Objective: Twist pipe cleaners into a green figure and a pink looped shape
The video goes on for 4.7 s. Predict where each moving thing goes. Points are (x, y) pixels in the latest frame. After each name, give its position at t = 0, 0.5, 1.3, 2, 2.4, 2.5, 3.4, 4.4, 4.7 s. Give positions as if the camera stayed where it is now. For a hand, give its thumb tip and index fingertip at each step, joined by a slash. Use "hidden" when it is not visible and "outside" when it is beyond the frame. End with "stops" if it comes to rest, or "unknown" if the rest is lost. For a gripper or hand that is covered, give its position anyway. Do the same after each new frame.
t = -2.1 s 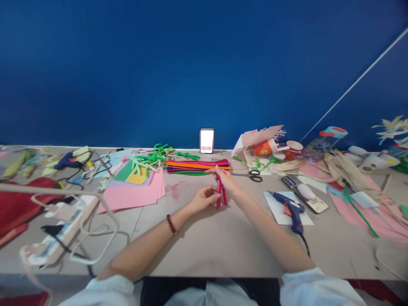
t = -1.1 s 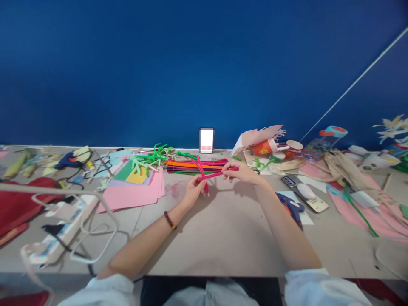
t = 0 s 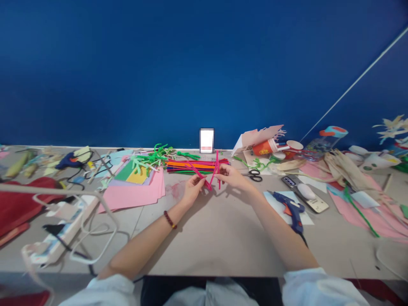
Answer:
pink pipe cleaners: (210, 180) (209, 179) (206, 179) (207, 178) (201, 180) (200, 181) (209, 190) (206, 183) (206, 182)
left hand: (207, 178)/(206, 177) (206, 178)/(205, 177) (198, 173)/(198, 173) (199, 173)/(197, 174) (187, 165)/(185, 168) (185, 164)/(183, 167) (196, 170)/(196, 173) (204, 185)/(209, 182) (203, 183)/(207, 182)
right hand: (214, 175)/(215, 174) (213, 175)/(216, 177) (204, 183)/(204, 186) (203, 181)/(203, 184) (203, 190)/(209, 198) (204, 191)/(210, 199) (203, 183)/(201, 191) (207, 183)/(206, 184) (209, 182)/(205, 180)

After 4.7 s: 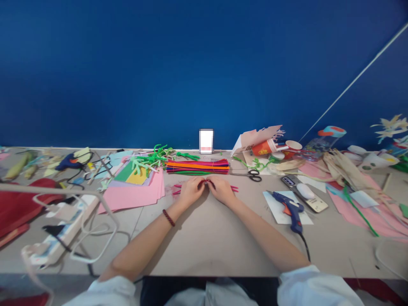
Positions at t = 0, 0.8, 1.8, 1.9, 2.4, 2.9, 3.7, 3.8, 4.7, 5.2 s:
pink pipe cleaners: (205, 183) (209, 187) (209, 179) (210, 177) (212, 177) (209, 180) (213, 177) (212, 178) (210, 183) (210, 181)
left hand: (203, 183)/(206, 182) (209, 189)/(212, 192) (208, 181)/(207, 187) (207, 182)/(207, 186) (206, 183)/(209, 184) (208, 184)/(207, 185) (206, 183)/(207, 185) (206, 183)/(207, 183) (203, 185)/(209, 182) (207, 186)/(207, 178)
right hand: (208, 182)/(205, 181) (213, 188)/(214, 189) (210, 179)/(207, 182) (210, 179)/(208, 182) (209, 179)/(208, 182) (209, 178)/(207, 182) (209, 179)/(211, 184) stops

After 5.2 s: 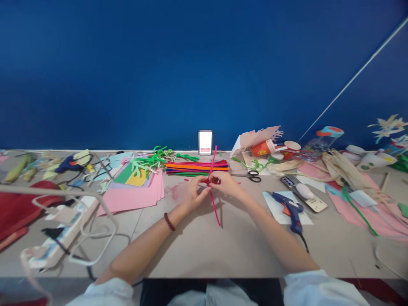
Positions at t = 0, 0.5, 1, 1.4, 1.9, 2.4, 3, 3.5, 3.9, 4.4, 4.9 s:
left hand: (207, 187)/(207, 179) (205, 184)/(209, 177) (205, 185)/(208, 178) (211, 189)/(207, 179) (209, 188)/(208, 186) (210, 186)/(208, 193) (210, 186)/(204, 195) (209, 187)/(201, 195) (207, 188)/(199, 195) (205, 183)/(209, 183) (205, 183)/(207, 183)
right hand: (211, 184)/(211, 185) (212, 183)/(206, 182) (207, 183)/(207, 185) (207, 182)/(208, 182) (207, 178)/(208, 180) (209, 176)/(212, 179) (209, 178)/(214, 179) (209, 179)/(213, 183) (208, 181)/(211, 184) (208, 184)/(204, 171) (208, 182)/(204, 181)

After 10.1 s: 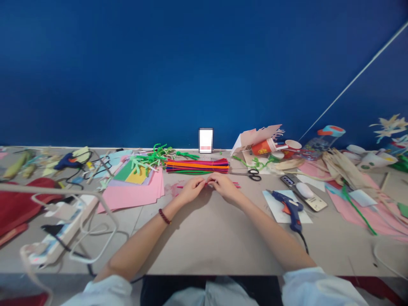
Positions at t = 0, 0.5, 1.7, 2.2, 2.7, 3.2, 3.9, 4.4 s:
left hand: (205, 181)/(205, 189) (207, 185)/(207, 189) (204, 181)/(206, 181) (205, 177)/(203, 179) (205, 179)/(204, 181) (204, 178)/(202, 181) (208, 180)/(204, 180) (208, 183)/(205, 178)
right hand: (210, 182)/(207, 186) (211, 183)/(208, 187) (208, 178)/(209, 179) (204, 180)/(204, 182) (204, 181)/(204, 178) (205, 177)/(209, 176) stops

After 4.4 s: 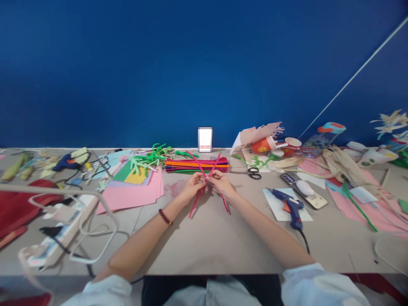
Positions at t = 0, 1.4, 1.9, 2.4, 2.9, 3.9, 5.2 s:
left hand: (208, 182)/(204, 177) (201, 172)/(197, 177) (203, 175)/(199, 179) (205, 176)/(203, 183) (203, 175)/(201, 184) (207, 178)/(205, 186) (210, 181)/(210, 182)
right hand: (206, 177)/(210, 177) (205, 175)/(210, 176) (205, 177)/(208, 178) (203, 179)/(207, 181) (207, 175)/(208, 180) (210, 173)/(213, 174) (213, 169)/(215, 173)

